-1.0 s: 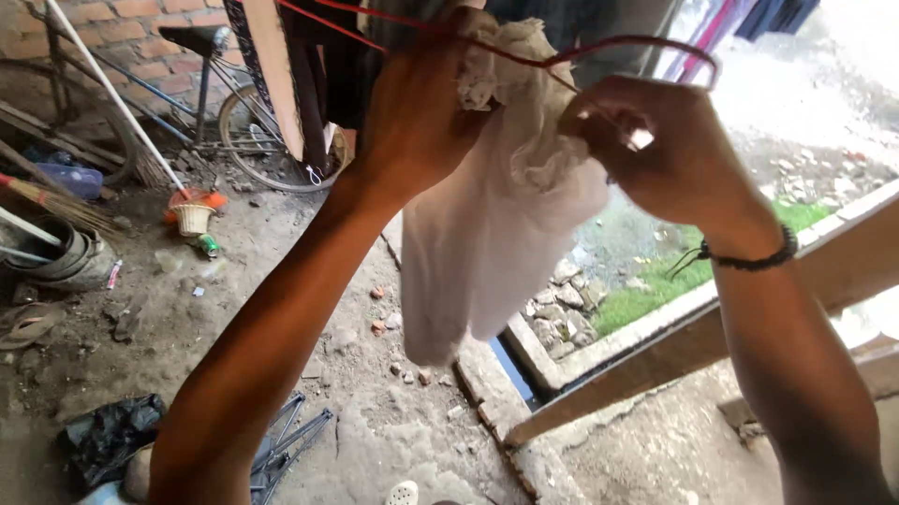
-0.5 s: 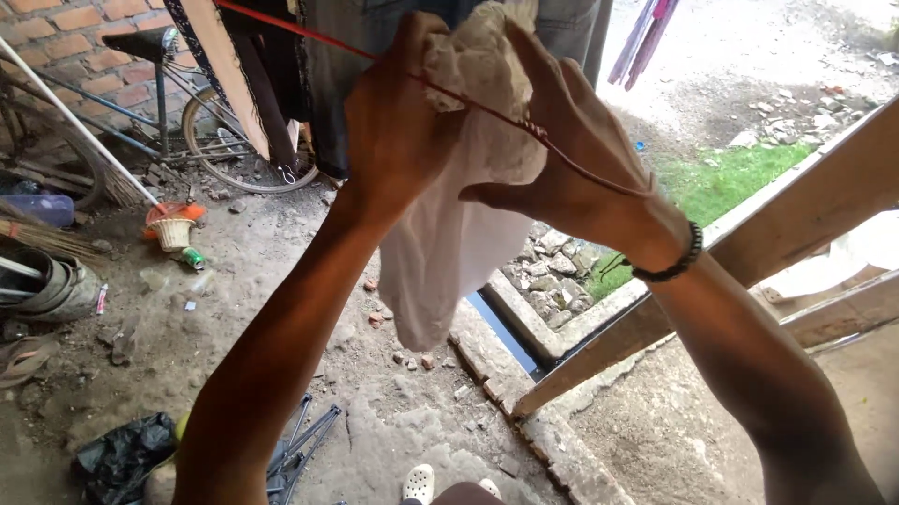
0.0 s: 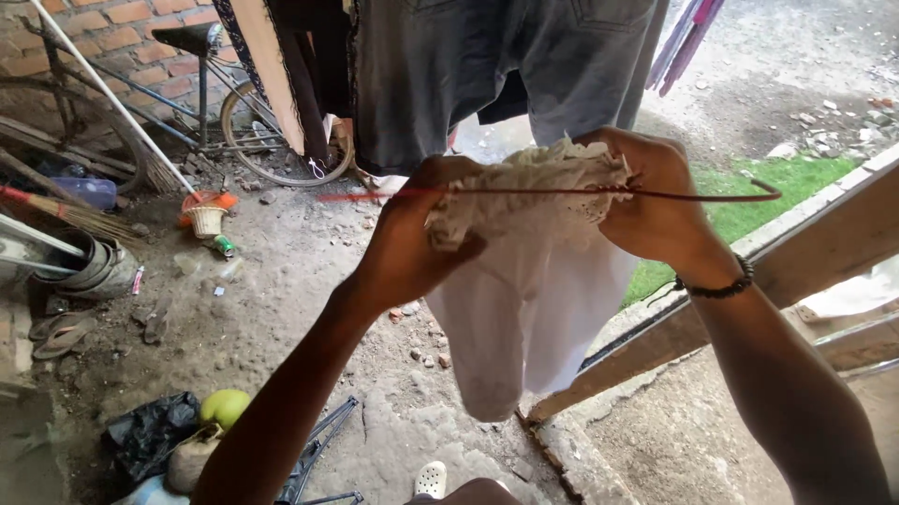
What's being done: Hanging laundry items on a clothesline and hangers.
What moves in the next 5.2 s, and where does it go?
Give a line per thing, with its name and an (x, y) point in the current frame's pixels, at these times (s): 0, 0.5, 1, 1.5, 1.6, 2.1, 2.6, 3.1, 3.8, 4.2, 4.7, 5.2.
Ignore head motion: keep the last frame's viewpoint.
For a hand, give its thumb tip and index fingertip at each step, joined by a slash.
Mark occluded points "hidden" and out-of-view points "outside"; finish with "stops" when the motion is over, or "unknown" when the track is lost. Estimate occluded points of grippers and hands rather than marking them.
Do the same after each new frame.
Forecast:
white garment: (523, 267) (505, 295) (504, 298) (472, 263) (465, 259) (459, 213) (492, 379) (480, 284) (454, 308) (495, 243) (543, 205) (553, 176)
red wire hanger: (527, 192) (499, 251) (488, 243) (493, 256) (492, 252) (511, 294) (557, 216) (565, 136) (478, 153) (482, 150) (548, 107) (599, 26)
left hand: (491, 239)/(474, 168) (445, 209)/(467, 179) (492, 274)/(498, 195) (480, 166)/(481, 182) (483, 156)/(483, 173) (440, 120)/(443, 126) (405, 161)/(465, 213) (524, 149)/(524, 152) (434, 143)/(419, 163) (412, 157)/(412, 164) (489, 103)/(491, 92) outside/(543, 4)
right hand: (603, 189)/(601, 166) (565, 213)/(526, 191) (519, 221)/(510, 201) (478, 285)/(471, 229) (477, 288)/(466, 228) (496, 307)/(494, 301) (559, 169)/(552, 186) (532, 197)/(599, 150) (508, 217)/(511, 222) (603, 160)/(591, 179) (540, 218)/(567, 210) (479, 227)/(476, 236)

